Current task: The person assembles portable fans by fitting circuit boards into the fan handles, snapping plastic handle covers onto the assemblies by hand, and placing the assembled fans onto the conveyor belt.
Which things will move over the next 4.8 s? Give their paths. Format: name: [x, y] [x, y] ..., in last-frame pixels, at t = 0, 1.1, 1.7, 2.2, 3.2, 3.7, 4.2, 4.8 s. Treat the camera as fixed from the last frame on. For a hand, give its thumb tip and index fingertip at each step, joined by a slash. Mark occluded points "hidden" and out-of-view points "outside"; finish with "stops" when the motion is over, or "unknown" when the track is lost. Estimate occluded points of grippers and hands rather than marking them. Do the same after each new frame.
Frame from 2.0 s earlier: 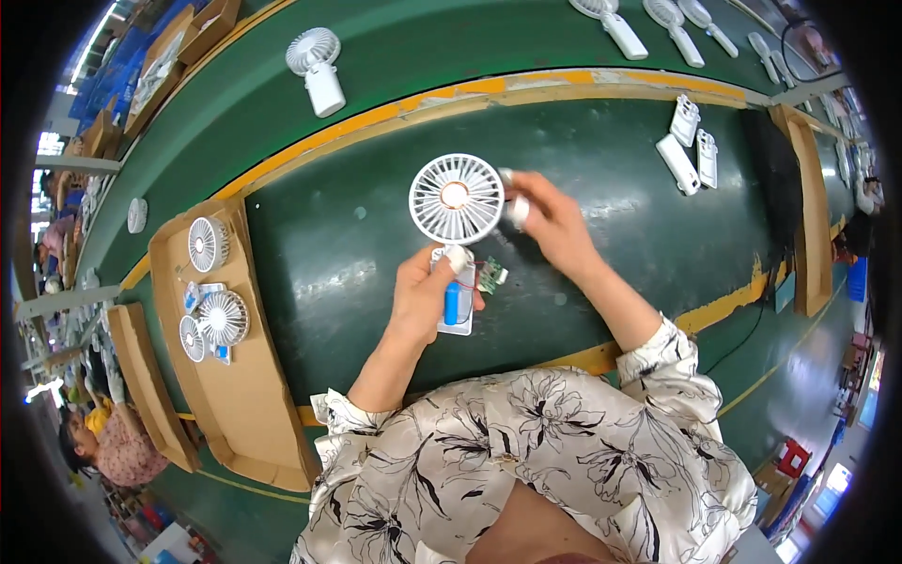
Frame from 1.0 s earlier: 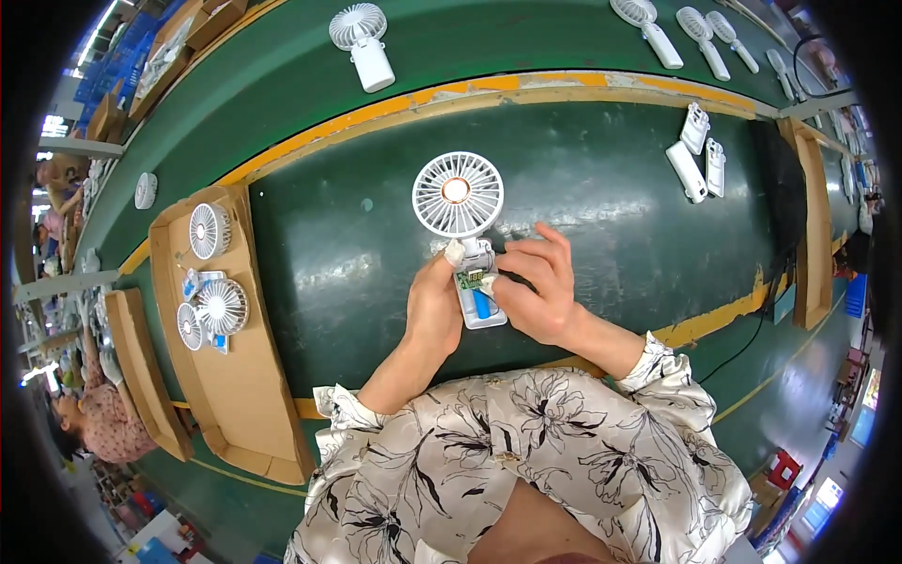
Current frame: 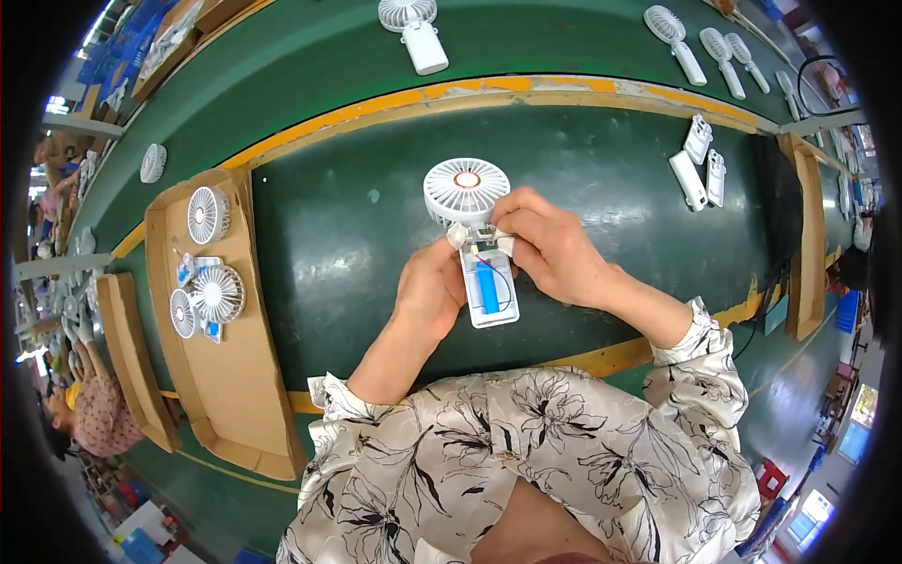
white portable fan: [475, 230] [476, 230] [476, 231] [478, 231] [475, 229] [464, 226] [455, 223] [448, 231]
white plastic handle cover: [698, 138] [698, 138] [698, 138] [698, 138] [698, 138] [698, 138] [698, 138] [669, 133]
white plastic handle cover: [688, 180] [688, 180] [688, 180] [688, 180] [688, 180] [688, 180] [688, 180] [655, 185]
white plastic handle cover: [716, 178] [716, 178] [716, 178] [716, 178] [716, 178] [716, 178] [716, 178] [696, 184]
left hand: [458, 229]/[485, 225] [460, 233]/[489, 231] [460, 237]/[484, 237] [483, 255]/[493, 249] [464, 235]/[483, 236] [473, 246]/[482, 238] [458, 244]/[465, 230] [453, 251]/[466, 241]
right hand: [519, 244]/[506, 235] [517, 247]/[506, 239] [514, 264]/[505, 249] [509, 268]/[503, 252] [506, 259]/[506, 252] [502, 250]/[496, 240] [522, 269]/[501, 234] [655, 160]/[669, 137]

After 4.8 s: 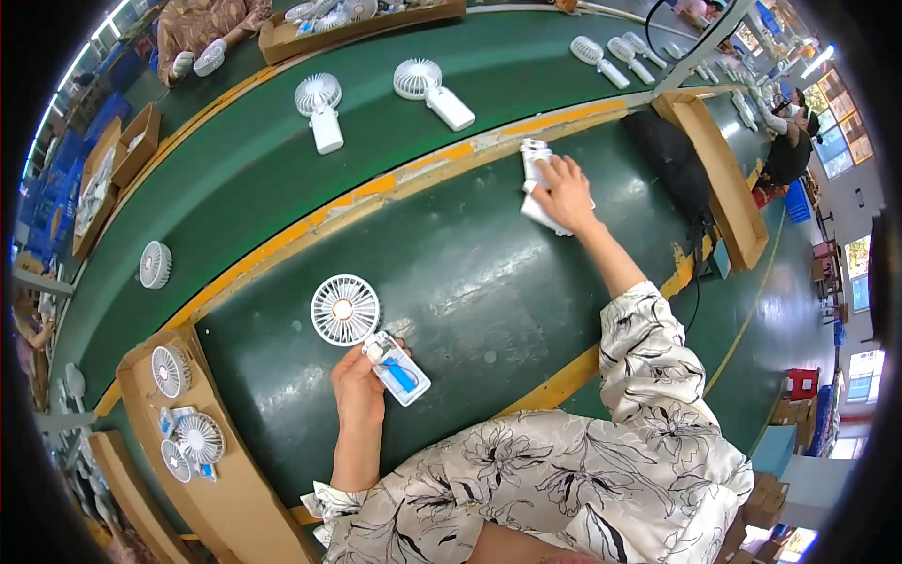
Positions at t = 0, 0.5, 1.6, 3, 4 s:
white portable fan: [365, 334] [360, 341] [371, 358] stops
white plastic handle cover: [537, 161] [460, 239] [436, 346] [410, 379] [425, 380]
white plastic handle cover: [544, 213] [498, 294] [505, 288] stops
white plastic handle cover: [578, 195] [522, 239] [513, 234] stops
left hand: [374, 350]/[384, 337] [374, 351]/[389, 336] [399, 365]/[410, 354] [392, 354]/[407, 350] [401, 364]/[409, 348]
right hand: [533, 192]/[540, 164] [469, 270]/[456, 236] [461, 363]/[452, 322] [428, 393]/[425, 353] [423, 388]/[418, 375]

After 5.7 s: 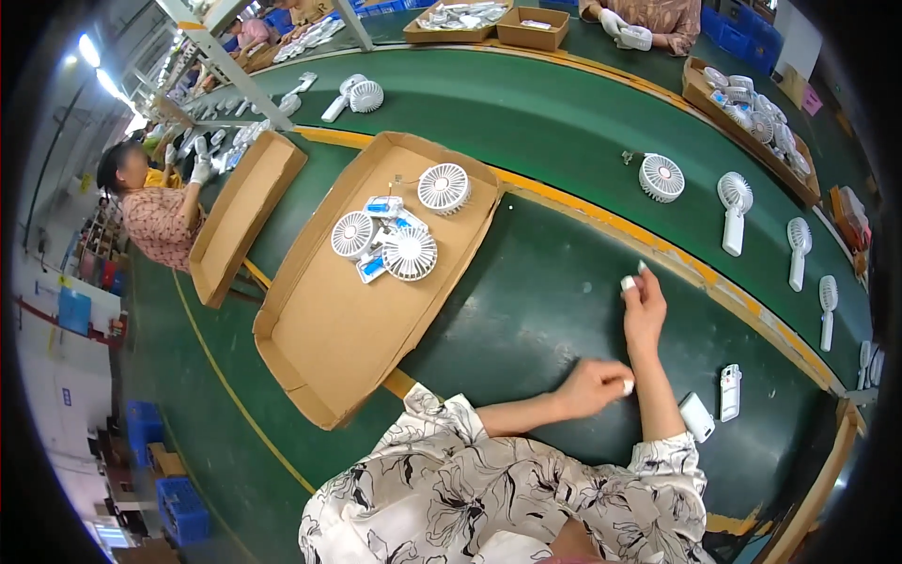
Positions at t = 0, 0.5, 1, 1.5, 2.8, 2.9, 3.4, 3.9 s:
white portable fan: [434, 190] [437, 184] [539, 253] [641, 386] [660, 380] [650, 389] [647, 382] [638, 379]
left hand: [623, 379]/[631, 371] [458, 208]/[442, 161] [549, 289]/[517, 223] [617, 424]/[642, 385] [604, 375]/[624, 389] [599, 361]/[621, 379] [612, 405]/[622, 393] [619, 399]/[623, 393]
right hand: [627, 284]/[639, 267] [629, 329]/[635, 307] [623, 337]/[630, 315] [642, 420]/[667, 387] [693, 376]/[705, 351] [679, 387]/[691, 360] [689, 356]/[683, 342] [672, 347]/[666, 336]

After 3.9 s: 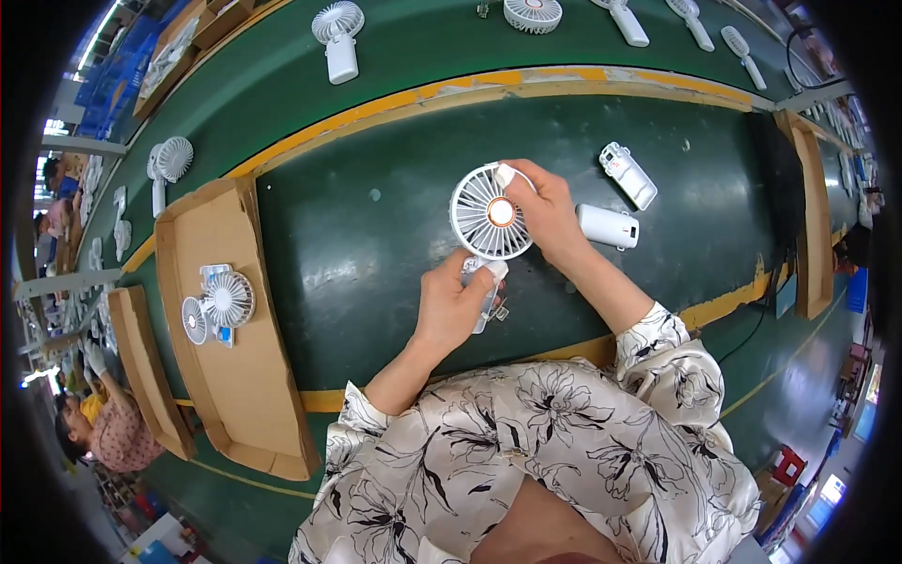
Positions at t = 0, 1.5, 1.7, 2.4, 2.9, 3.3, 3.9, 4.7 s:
white portable fan: [490, 240] [459, 229] [456, 225] [465, 235] [463, 237] [464, 239] [465, 243] [470, 249]
left hand: [490, 272]/[493, 261] [457, 248]/[479, 242] [459, 245]/[480, 235] [453, 239]/[475, 236] [454, 240]/[480, 239] [453, 239]/[478, 245] [462, 250]/[483, 253] [480, 273]/[491, 265]
right hand: [504, 179]/[493, 172] [500, 285]/[497, 278] [500, 277]/[500, 272] [510, 249]/[499, 242] [513, 246]/[495, 243] [508, 254]/[497, 247] [506, 270]/[498, 257] [503, 285]/[496, 268]

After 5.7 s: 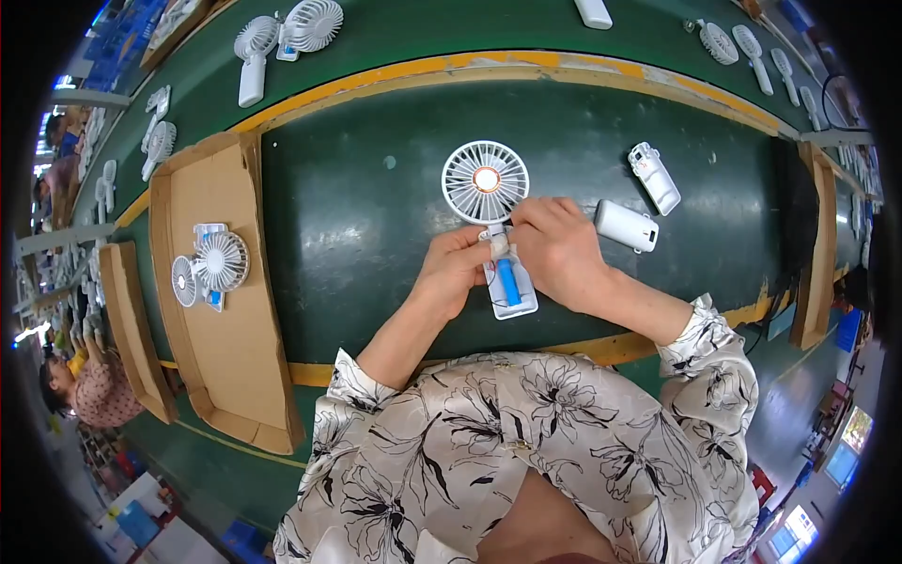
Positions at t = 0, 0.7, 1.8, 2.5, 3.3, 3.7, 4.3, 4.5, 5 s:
white portable fan: [493, 221] [450, 193] [461, 194] [472, 224] [457, 207] [469, 216] [471, 230] stops
white plastic handle cover: [654, 178] [654, 178] [654, 178] [654, 178] [654, 178] [654, 178] [583, 187] [584, 178] [518, 250]
left hand: [500, 240]/[509, 235] [473, 213]/[480, 198] [480, 225]/[485, 211] [482, 243]/[493, 234] [475, 231]/[482, 210] [486, 249]/[489, 230] [482, 251]/[493, 240] [485, 252]/[497, 242] [490, 252]/[500, 241]
right hand: [524, 251]/[525, 244] [506, 256]/[522, 206] [503, 258]/[518, 204] [613, 208]/[621, 163] [505, 286]/[523, 234] [511, 279]/[522, 227] [593, 223]/[595, 183] [597, 208]/[590, 172] [527, 284]/[530, 232]

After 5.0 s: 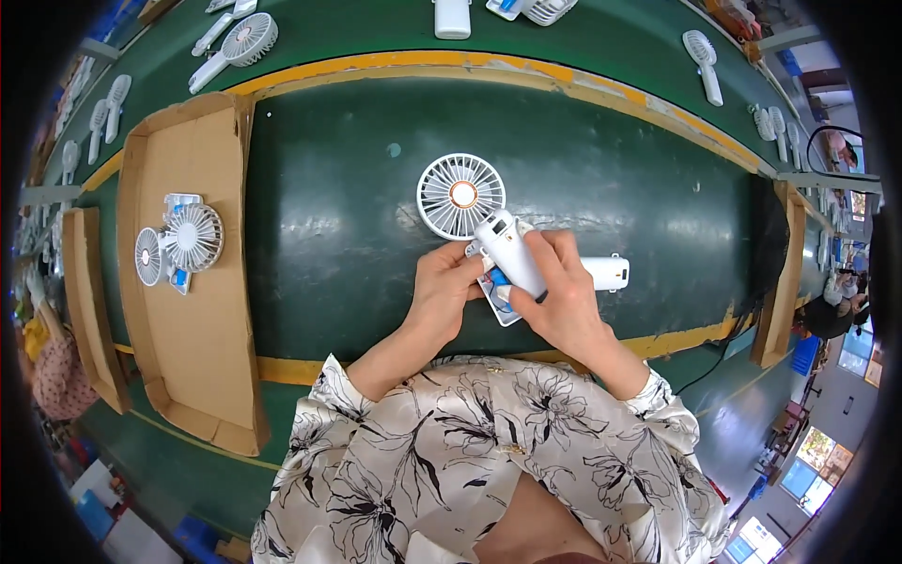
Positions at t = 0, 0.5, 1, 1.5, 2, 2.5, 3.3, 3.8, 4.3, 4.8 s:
white portable fan: [471, 228] [459, 225] [458, 223] [462, 223] [479, 223] [485, 224] [598, 163] [729, 71] [725, 56] [725, 56]
white plastic handle cover: [512, 255] [510, 277] [498, 274] [497, 278] [501, 283] [502, 278] [559, 213] hidden hidden hidden
white portable fan with open handle: [536, 8] [536, 8] [536, 8] [536, 8] [536, 8] [536, 8] [536, 8] [536, 8] [730, 34] hidden
left hand: [486, 255]/[495, 244] [466, 234]/[493, 241] [457, 229]/[491, 235] [479, 237]/[492, 240] [485, 247]/[496, 236] [499, 265]/[504, 235] [478, 245]/[486, 225] [476, 258]/[482, 235] [484, 244]/[489, 224] [344, 33]/[344, 5]
right hand: [522, 290]/[531, 238] [518, 310]/[532, 257] [502, 303]/[515, 254] [495, 298]/[515, 249] [489, 289]/[489, 273] [496, 292]/[493, 270] [564, 235]/[554, 202] [689, 88]/[707, 89] [663, 46]/[664, 54] [721, 100]/[728, 77]

